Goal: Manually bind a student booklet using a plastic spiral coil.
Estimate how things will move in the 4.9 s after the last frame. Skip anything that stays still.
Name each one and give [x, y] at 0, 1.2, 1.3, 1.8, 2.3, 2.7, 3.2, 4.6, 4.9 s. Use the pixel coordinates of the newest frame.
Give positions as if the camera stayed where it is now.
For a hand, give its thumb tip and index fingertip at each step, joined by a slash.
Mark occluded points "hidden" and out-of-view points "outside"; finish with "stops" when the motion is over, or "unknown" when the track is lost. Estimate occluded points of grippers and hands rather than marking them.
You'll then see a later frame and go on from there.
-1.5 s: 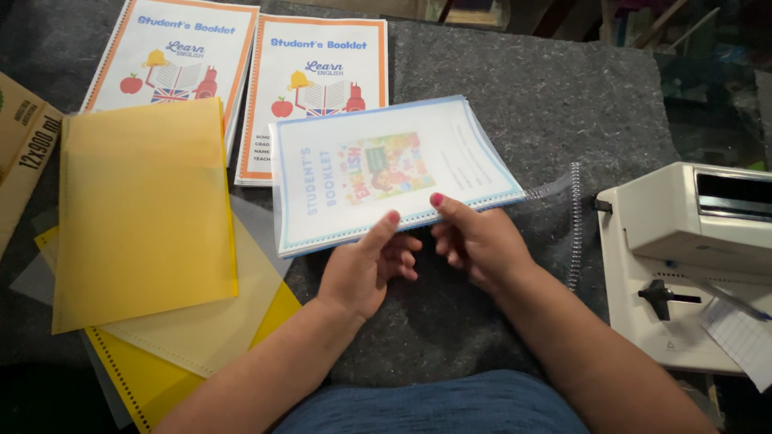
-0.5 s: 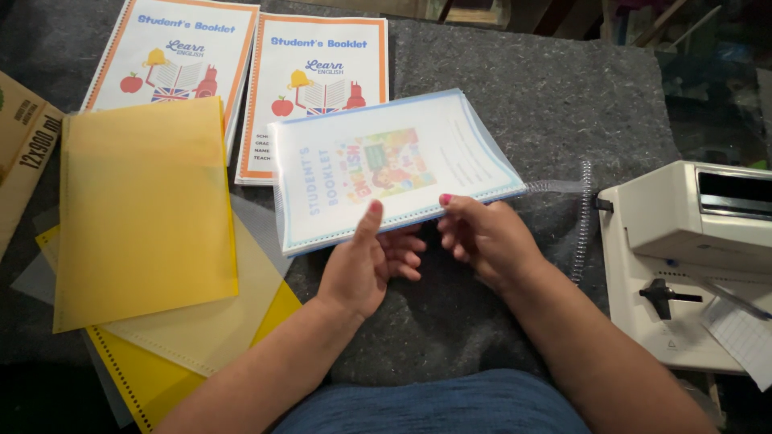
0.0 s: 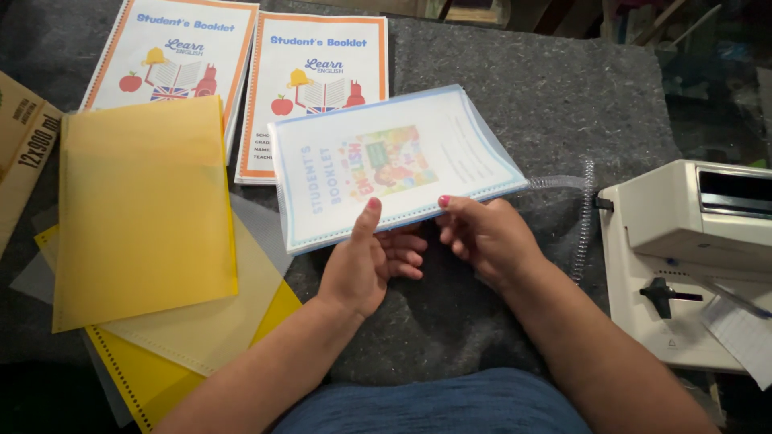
blue-bordered student booklet with clear cover: [388, 164] [404, 162] [404, 161] [403, 164] stops
left hand: [375, 201]/[418, 230] [367, 210]/[383, 211] [367, 209]/[383, 209] [368, 208]/[391, 209] [370, 210]/[393, 212] [391, 220]/[409, 214] [414, 225]/[419, 229] [383, 205]/[417, 236] [393, 213]/[412, 241]
right hand: [441, 195]/[444, 224] [445, 203]/[446, 223] [445, 196]/[453, 223] [445, 202]/[447, 225] [428, 215]/[428, 233] [428, 217]/[430, 222] [423, 209]/[429, 229] [432, 205]/[432, 235] [426, 205]/[432, 235]

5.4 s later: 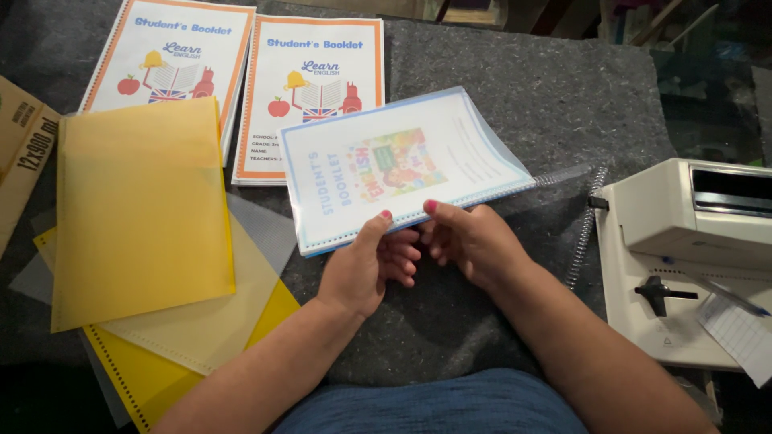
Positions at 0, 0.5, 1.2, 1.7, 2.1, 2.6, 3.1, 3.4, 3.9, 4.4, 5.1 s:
clear plastic spiral coil: [462, 205] [453, 209] [452, 212] [451, 212] [448, 214] [452, 210] [452, 207] [453, 207] [454, 205] [448, 207] [444, 212]
right hand: [424, 204]/[429, 230] [419, 205]/[421, 232] [423, 211]/[426, 232] [423, 215]/[426, 232] [425, 210]/[417, 230] [421, 207]/[429, 234] [429, 200]/[433, 229] [432, 203]/[435, 230] [433, 197]/[435, 229] [429, 199]/[429, 230] [414, 216]/[417, 252]

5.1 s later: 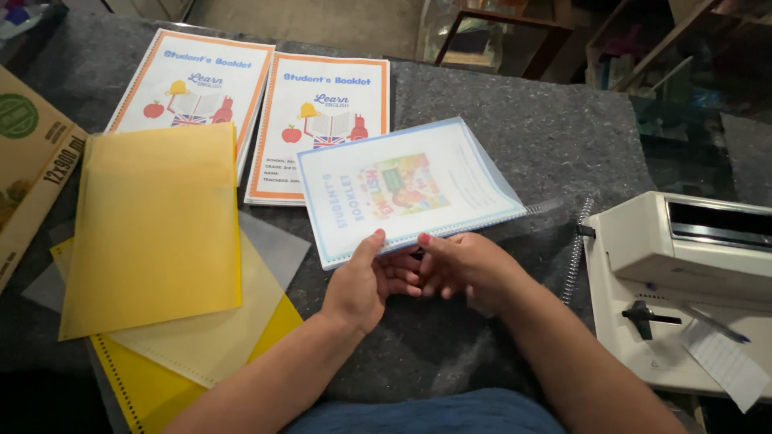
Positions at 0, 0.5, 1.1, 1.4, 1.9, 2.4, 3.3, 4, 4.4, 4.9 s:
clear plastic spiral coil: [446, 233] [474, 213] [467, 212] [468, 212] [476, 211] [466, 210] stops
left hand: [379, 233]/[416, 251] [360, 227]/[369, 230] [374, 230]/[369, 224] [387, 234]/[381, 226] [402, 245]/[403, 237] [394, 239]/[394, 224] stops
right hand: [417, 236]/[420, 272] [444, 218]/[447, 229] [434, 226]/[430, 226] [426, 225]/[434, 235] [429, 219]/[441, 241] [469, 191]/[472, 209] [478, 179]/[463, 190] [467, 186]/[467, 192] [473, 182]/[468, 192] [475, 179]/[469, 191]

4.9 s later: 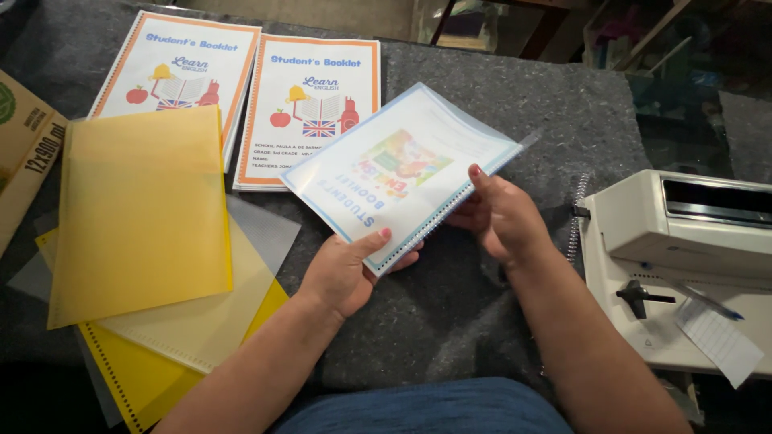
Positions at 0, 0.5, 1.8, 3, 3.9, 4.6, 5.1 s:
left hand: [391, 231]/[387, 211] [394, 230]/[388, 209] [397, 229]/[393, 221] [400, 231]/[396, 225] [397, 230]/[394, 224] [409, 240]/[400, 233] [409, 241]/[401, 234]
right hand: [471, 165]/[465, 178] [469, 167]/[464, 180] [445, 186]/[446, 185] [426, 212]/[432, 188] [426, 217]/[424, 192] [413, 216]/[426, 203] [419, 215]/[429, 204]

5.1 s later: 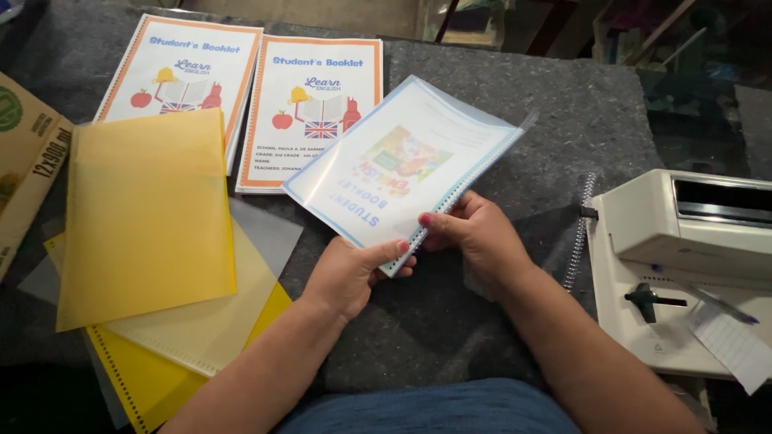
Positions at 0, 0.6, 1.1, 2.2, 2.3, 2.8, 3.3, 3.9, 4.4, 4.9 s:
blue-bordered student booklet with clear cover: [404, 166] [403, 166] [403, 166] [408, 175] [408, 177] [411, 178] [417, 177] [412, 176] stops
right hand: [421, 216]/[431, 206] [422, 215]/[428, 219] [415, 219]/[427, 223] [489, 162]/[495, 178] [494, 159]/[496, 178] [509, 153]/[509, 173] [510, 150]/[519, 170] [502, 154]/[507, 174] [489, 152]/[493, 173] [498, 153]/[496, 176]

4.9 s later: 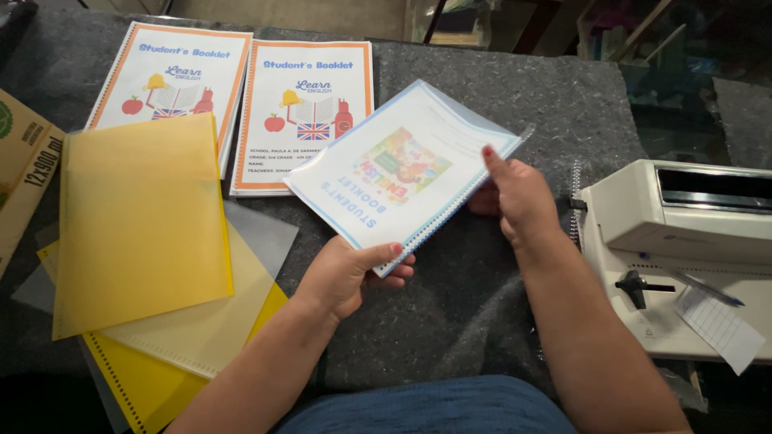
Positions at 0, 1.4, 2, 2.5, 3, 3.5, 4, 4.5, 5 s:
left hand: [403, 247]/[399, 244] [399, 243]/[400, 235] [399, 242]/[399, 232] [397, 241]/[394, 228] [401, 237]/[398, 234] [401, 234]/[395, 252] stops
right hand: [486, 147]/[485, 170] [481, 147]/[477, 169] [454, 177]/[460, 182] [445, 187]/[459, 183] [433, 193]/[449, 189] [432, 194]/[445, 186] [431, 195]/[446, 188] [436, 194]/[446, 204] [433, 193]/[439, 203]

